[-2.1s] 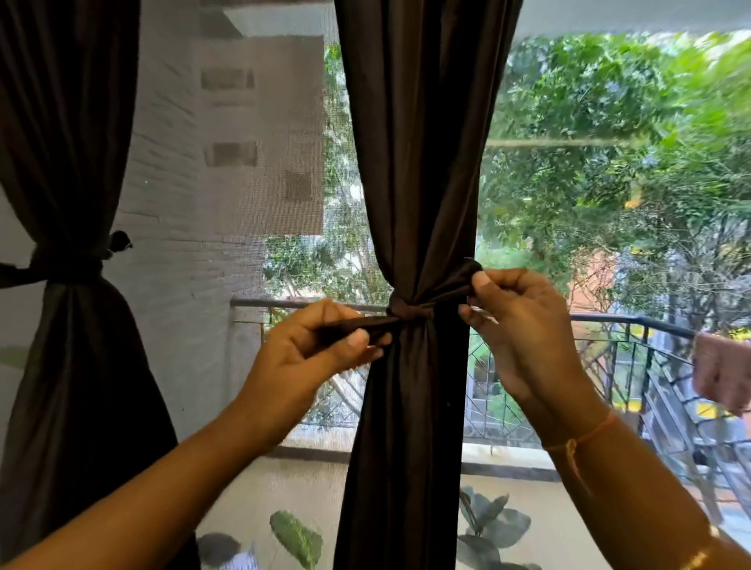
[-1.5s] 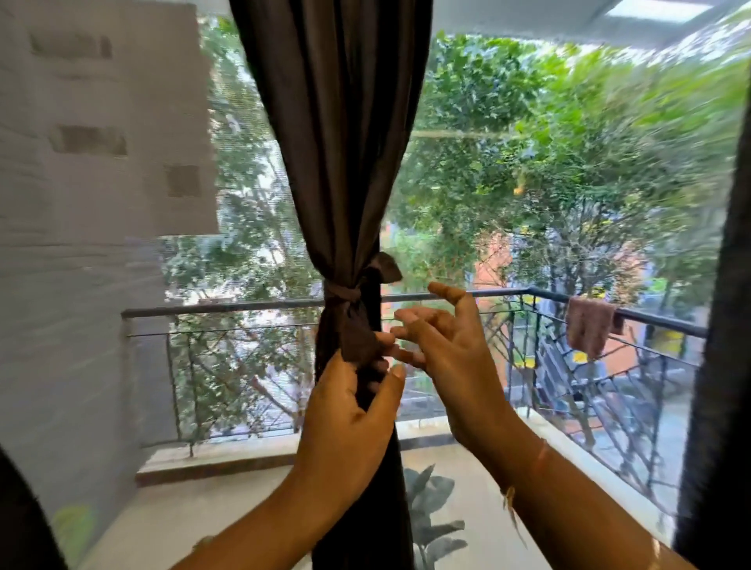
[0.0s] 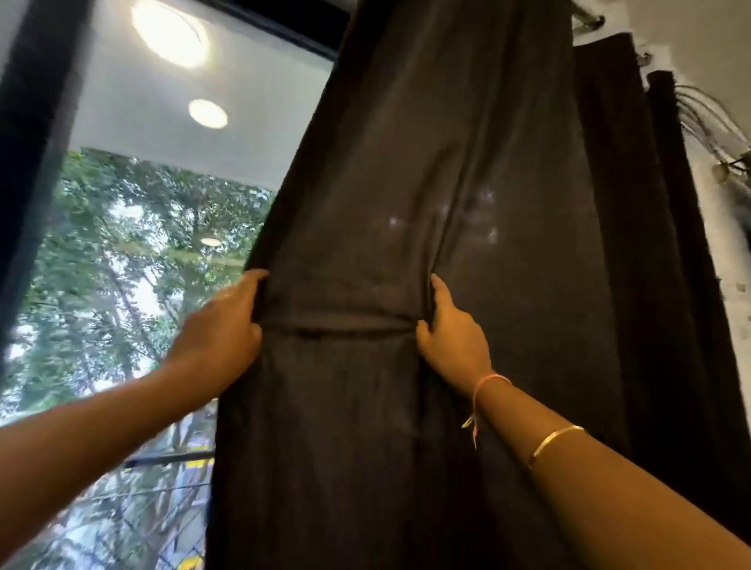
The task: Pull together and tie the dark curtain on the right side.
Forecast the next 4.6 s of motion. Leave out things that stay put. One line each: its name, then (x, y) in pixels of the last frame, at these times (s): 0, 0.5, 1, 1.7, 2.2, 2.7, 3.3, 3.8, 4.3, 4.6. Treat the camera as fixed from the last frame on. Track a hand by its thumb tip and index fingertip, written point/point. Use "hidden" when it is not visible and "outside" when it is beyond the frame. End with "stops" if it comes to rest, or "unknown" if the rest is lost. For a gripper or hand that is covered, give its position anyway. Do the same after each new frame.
dark brown curtain: (464, 306) (244, 221) (246, 250) (365, 197) (346, 170) (301, 146) (340, 136) (453, 195) (419, 196) (430, 196)
right hand: (421, 320)/(440, 268) (76, 239)/(115, 170) (45, 259)/(100, 194) (182, 121)/(255, 104) (188, 140)/(192, 88) (100, 87)/(97, 40) (231, 72)/outside (412, 120)/(405, 79) (348, 71)/(356, 58) (410, 124)/(455, 94)

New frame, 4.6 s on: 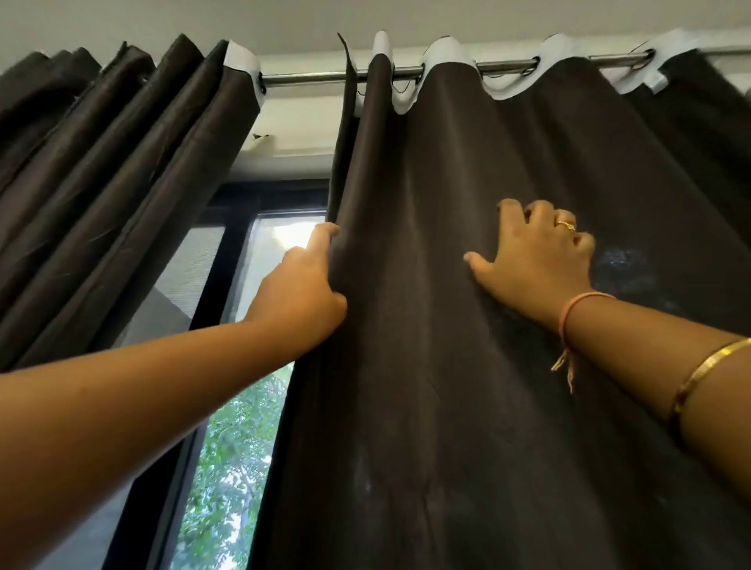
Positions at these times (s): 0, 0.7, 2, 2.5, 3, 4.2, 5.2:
dark brown curtain: (499, 329) (447, 314) (499, 356) (514, 348) (524, 329) (455, 339) (399, 336)
left hand: (334, 291)/(340, 224) (265, 290)/(266, 257) (370, 344)/(376, 311) (372, 341)/(355, 276) (375, 330)/(363, 278) (414, 322)/(399, 314) (372, 305)/(372, 296)
right hand: (467, 252)/(508, 206) (413, 260)/(411, 256) (356, 329)/(347, 288) (490, 270)/(515, 233) (607, 277)/(621, 264) (501, 263)/(491, 248) (396, 278)/(394, 254)

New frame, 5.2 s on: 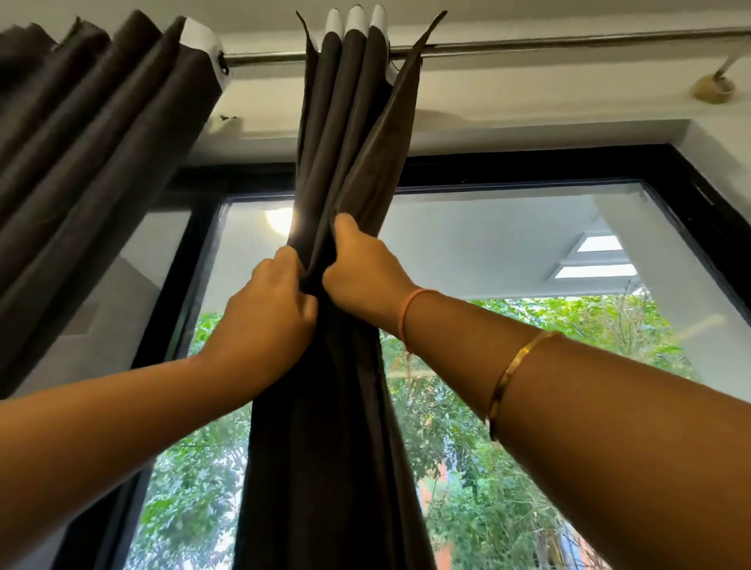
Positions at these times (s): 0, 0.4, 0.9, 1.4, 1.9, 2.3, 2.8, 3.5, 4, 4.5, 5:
dark brown curtain: (329, 317) (220, 314) (294, 398) outside outside outside outside outside outside outside outside
left hand: (302, 287)/(299, 279) (200, 263)/(188, 239) (295, 425)/(289, 383) outside outside outside outside outside outside outside outside
right hand: (326, 262)/(327, 238) (221, 252)/(219, 224) (283, 397)/(303, 365) outside outside outside outside outside outside outside outside

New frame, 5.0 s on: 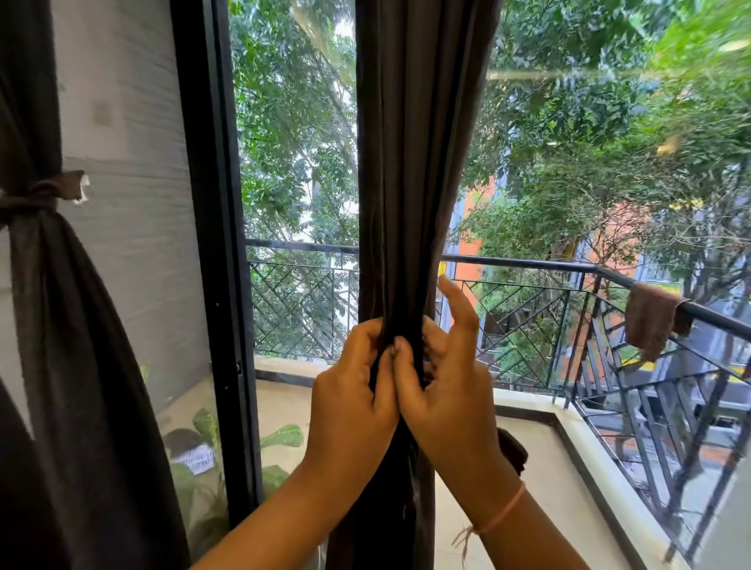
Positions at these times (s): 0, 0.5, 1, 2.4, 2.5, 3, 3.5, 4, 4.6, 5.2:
dark brown curtain: (398, 282) (399, 303) (399, 312) (412, 310) (405, 305) (407, 306) (392, 311) (381, 314) (400, 320) (413, 319)
left hand: (401, 345)/(410, 326) (398, 338)/(397, 330) (390, 328)/(390, 323) (412, 332)/(420, 296) (406, 329)/(413, 302) (403, 317)/(390, 288) (395, 326)/(386, 333) (328, 356)/(335, 360) (377, 378)/(384, 405) (390, 380)/(403, 388)
right hand: (394, 340)/(429, 278) (431, 369)/(399, 333) (446, 371)/(436, 372) (402, 373)/(379, 382) (397, 370)/(388, 378) (412, 365)/(431, 379) (354, 386)/(339, 397) (361, 371)/(340, 380) (382, 358)/(366, 387) (381, 373)/(384, 368)

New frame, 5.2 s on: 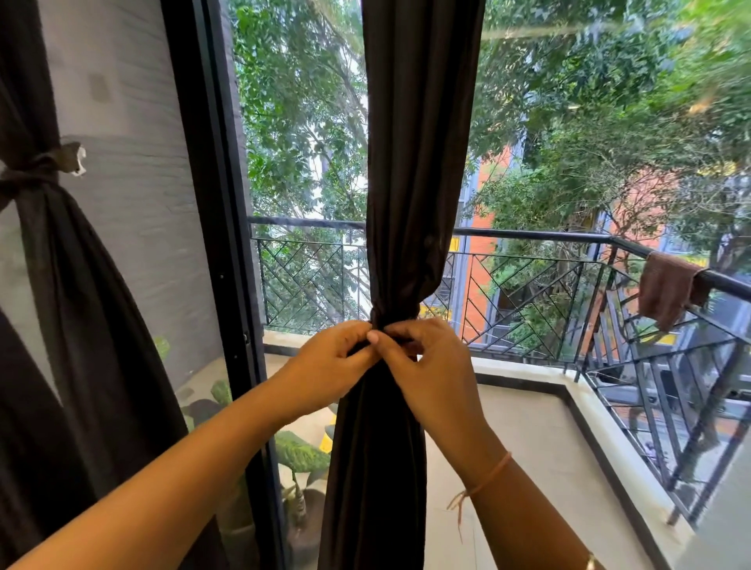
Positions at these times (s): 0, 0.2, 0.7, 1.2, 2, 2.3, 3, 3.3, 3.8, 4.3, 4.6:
dark brown curtain: (404, 282) (406, 282) (418, 273) (400, 270) (389, 283) (383, 281) (399, 284) (397, 278) (363, 290) (342, 291) (362, 293)
left hand: (381, 341)/(394, 349) (374, 351)/(402, 343) (375, 359)/(406, 343) (396, 337)/(398, 318) (390, 330)/(384, 324) (381, 328)/(353, 334) (400, 326)/(385, 306) (388, 318)/(384, 310) (327, 278)/(332, 271) (294, 295)/(306, 284) (316, 304)/(318, 294)
right hand: (371, 333)/(376, 330) (377, 334)/(378, 325) (398, 324)/(393, 327) (407, 330)/(402, 328) (393, 312)/(394, 320) (389, 305)/(397, 324) (408, 311)/(404, 277) (395, 321)/(401, 300) (374, 323)/(383, 336) (380, 327)/(385, 337) (393, 315)/(386, 318)

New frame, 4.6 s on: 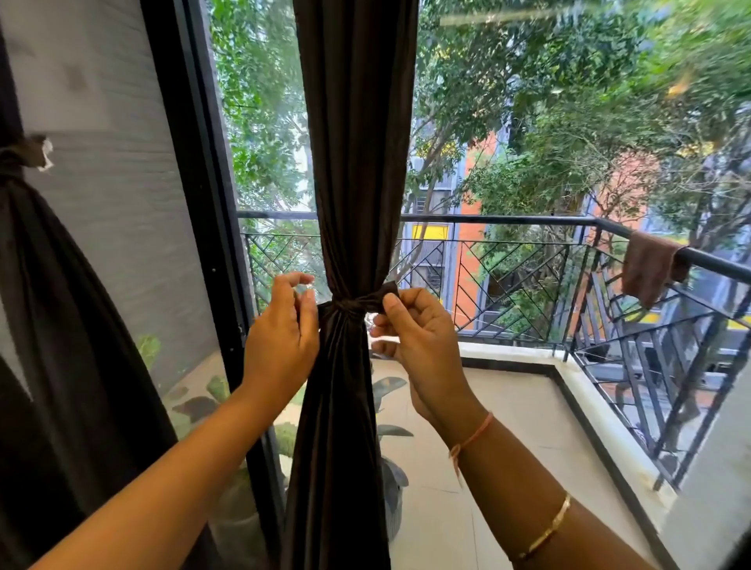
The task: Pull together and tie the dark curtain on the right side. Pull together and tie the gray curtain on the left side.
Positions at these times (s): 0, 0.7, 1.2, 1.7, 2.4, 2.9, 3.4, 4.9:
dark brown curtain: (357, 276) (438, 256) hidden hidden hidden hidden hidden hidden
left hand: (311, 290)/(313, 280) (510, 383)/(483, 318) outside outside unknown
right hand: (388, 297)/(380, 300) (549, 320)/(552, 319) outside unknown

